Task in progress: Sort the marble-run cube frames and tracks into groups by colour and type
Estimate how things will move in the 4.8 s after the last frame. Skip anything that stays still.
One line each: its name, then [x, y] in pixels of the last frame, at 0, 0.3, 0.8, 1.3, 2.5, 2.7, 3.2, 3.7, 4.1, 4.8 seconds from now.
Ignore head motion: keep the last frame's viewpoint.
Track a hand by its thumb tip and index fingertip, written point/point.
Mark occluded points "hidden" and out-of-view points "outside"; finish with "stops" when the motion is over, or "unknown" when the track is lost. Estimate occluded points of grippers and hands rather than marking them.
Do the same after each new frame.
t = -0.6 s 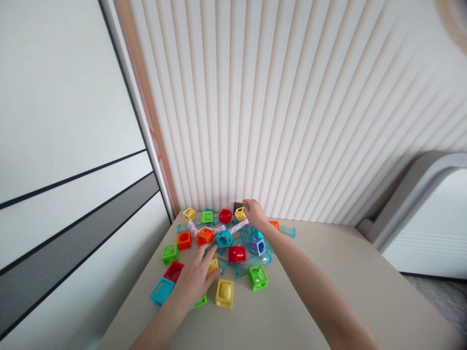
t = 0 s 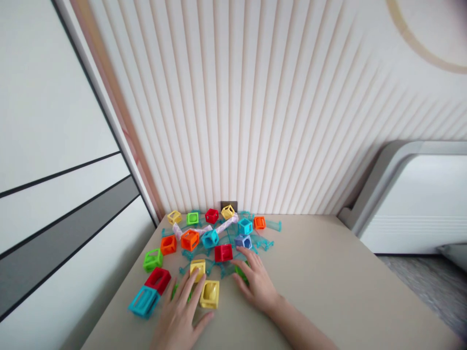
green cube frame: [175, 291] [175, 291] [175, 291] [175, 291] [175, 291] [175, 291] [175, 291] [175, 291] [183, 305] [179, 303]
left hand: [205, 307]/[207, 275] [205, 285]/[211, 262] [206, 281]/[213, 259] [245, 293]/[251, 275] [229, 276]/[236, 277] [230, 276]/[237, 273] [241, 294]/[241, 269] [230, 279]/[237, 264] [199, 266]/[198, 260] [194, 270]/[203, 259]
right hand: [237, 275]/[231, 263] [233, 272]/[227, 264] [240, 271]/[231, 258] [248, 295]/[236, 276] [240, 280]/[236, 261] [242, 279]/[237, 262] [243, 277]/[240, 266] [244, 276]/[240, 253] [247, 270]/[241, 258] [245, 271]/[240, 261]

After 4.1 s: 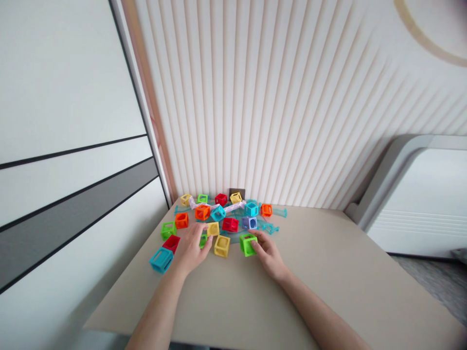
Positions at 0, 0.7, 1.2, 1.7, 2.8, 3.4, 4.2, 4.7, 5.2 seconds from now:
green cube frame: [249, 245] [249, 247] [249, 247] [257, 231] [264, 233] [258, 237] stops
green cube frame: [203, 240] [200, 237] [198, 235] [234, 236] [248, 230] [243, 242] [239, 238] [240, 238] [239, 242]
left hand: [210, 235]/[209, 230] [204, 241]/[212, 234] [201, 230]/[202, 228] [226, 215]/[235, 216] [245, 233]/[237, 214] [251, 245]/[251, 228] [250, 242]/[246, 224] [247, 240]/[245, 228] [248, 243]/[247, 231]
right hand: [253, 240]/[248, 233] [251, 242]/[246, 236] [252, 241]/[247, 235] [264, 226]/[257, 225] [259, 231]/[262, 220] [250, 239]/[255, 222] [250, 237]/[251, 224] [247, 240]/[247, 231] [247, 244]/[246, 238]

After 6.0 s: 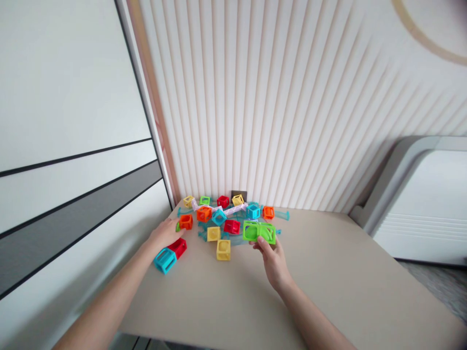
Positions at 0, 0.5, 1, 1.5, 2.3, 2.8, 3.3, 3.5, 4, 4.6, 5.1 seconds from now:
green cube frame: [267, 233] [266, 233] [266, 234] [264, 234] [264, 234] [278, 230] [276, 230] [274, 230] [270, 233] [264, 238] [261, 240]
green cube frame: [251, 230] [250, 232] [249, 232] [248, 232] [248, 234] [263, 224] [259, 226] [258, 227] [254, 227] [251, 228] [249, 229]
green cube frame: [177, 227] [181, 220] [185, 213] [189, 215] [191, 212] [243, 229] [240, 240] stops
left hand: [183, 227]/[182, 222] [183, 223]/[188, 220] [183, 216]/[183, 207] [182, 219]/[190, 207] [187, 218]/[198, 203] [241, 232]/[239, 219] [238, 233]/[241, 233] [241, 235]/[244, 238] [243, 236]/[245, 232] [238, 234]/[240, 228] [237, 233]/[238, 229]
right hand: [259, 236]/[258, 233] [258, 236]/[258, 232] [258, 237]/[258, 233] [257, 237]/[257, 234] [256, 237]/[257, 234] [270, 229]/[271, 226] [267, 231]/[268, 228] [265, 232]/[266, 228] [262, 236]/[265, 229] [252, 240]/[250, 239] [248, 242]/[246, 237]

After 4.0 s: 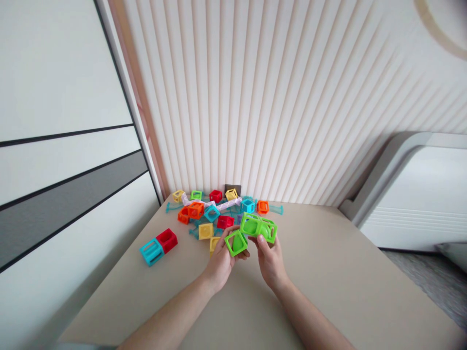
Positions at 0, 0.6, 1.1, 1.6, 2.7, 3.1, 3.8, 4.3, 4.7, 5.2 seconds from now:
green cube frame: [267, 230] [261, 237] [258, 239] [271, 232] [259, 229] [259, 230] [259, 229] [259, 228] [259, 228] [258, 231]
green cube frame: [250, 225] [247, 226] [245, 226] [258, 222] [242, 227] stops
green cube frame: [236, 243] [236, 241] [234, 241] [248, 236] [241, 246] [243, 248] [240, 245] [246, 252] [245, 251] [240, 249]
left hand: [238, 234]/[240, 229] [233, 232]/[235, 225] [232, 232]/[233, 226] [242, 244]/[240, 224] [241, 236]/[241, 231] [238, 235]/[242, 231] [237, 234]/[240, 229] [236, 236]/[235, 236] [234, 235]/[234, 235] [241, 237]/[243, 233]
right hand: [259, 234]/[261, 226] [249, 239]/[246, 237] [244, 242]/[241, 235] [260, 231]/[256, 223] [254, 236]/[250, 234] [255, 235]/[251, 235] [255, 236]/[250, 232] [258, 238]/[252, 228] [256, 239]/[253, 225] [251, 237]/[258, 228]

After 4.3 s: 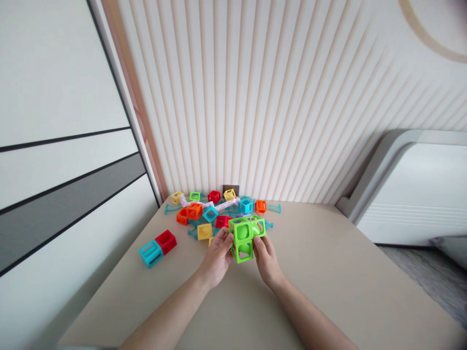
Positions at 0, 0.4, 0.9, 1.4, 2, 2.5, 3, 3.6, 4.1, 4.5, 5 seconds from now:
green cube frame: [257, 227] [256, 227] [255, 230] [258, 239] [257, 237] [254, 231] [255, 232] [255, 227] stops
left hand: [233, 235]/[233, 236] [232, 234]/[232, 235] [239, 236]/[241, 232] [238, 237]/[241, 239] [238, 237]/[240, 237] [238, 235]/[237, 231] [238, 236]/[237, 230] [238, 239]/[237, 226] stops
right hand: [255, 237]/[250, 227] [253, 237]/[251, 224] [248, 236]/[255, 226] [248, 249]/[253, 228] [247, 248]/[254, 225] [250, 236]/[255, 219] [248, 239]/[256, 219] [244, 244]/[251, 222] stops

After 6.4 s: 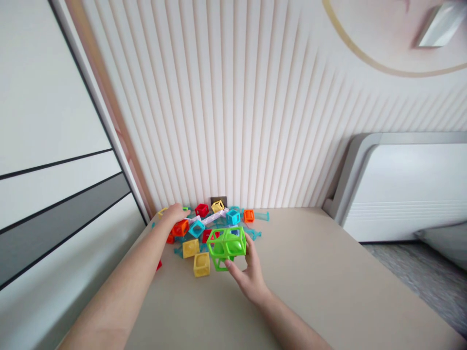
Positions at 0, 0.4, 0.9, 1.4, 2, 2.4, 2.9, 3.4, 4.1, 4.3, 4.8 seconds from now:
green cube frame: [236, 242] [233, 243] [243, 233] [257, 225] [240, 226] [228, 218] [227, 218] [225, 216] stops
green cube frame: [217, 245] [215, 245] [226, 234] [242, 221] [224, 231] [215, 226] [214, 227] [213, 226] stops
green cube frame: [221, 262] [219, 263] [227, 252] [241, 237] [233, 239] [228, 241] [221, 242] stops
green cube frame: [186, 208] [186, 209] [191, 195] [221, 244] [228, 262] [223, 254] [226, 256] [239, 251] [241, 256] [240, 256] [254, 241]
left hand: [190, 212]/[183, 214] [188, 215]/[185, 210] [193, 197]/[188, 188] [225, 242]/[227, 225] [233, 261]/[234, 247] [226, 254]/[227, 240] [227, 254]/[225, 237] [231, 256]/[225, 238] [232, 257]/[226, 239] [232, 257]/[226, 239] [231, 256]/[223, 236]
right hand: [227, 261]/[240, 233] [225, 263]/[238, 234] [234, 247]/[246, 227] [246, 234]/[257, 221] [239, 242]/[241, 227] [234, 259]/[230, 243] [234, 255]/[235, 254] [243, 250]/[243, 247] [242, 254]/[243, 251] [241, 255]/[243, 251] [257, 240]/[255, 237]

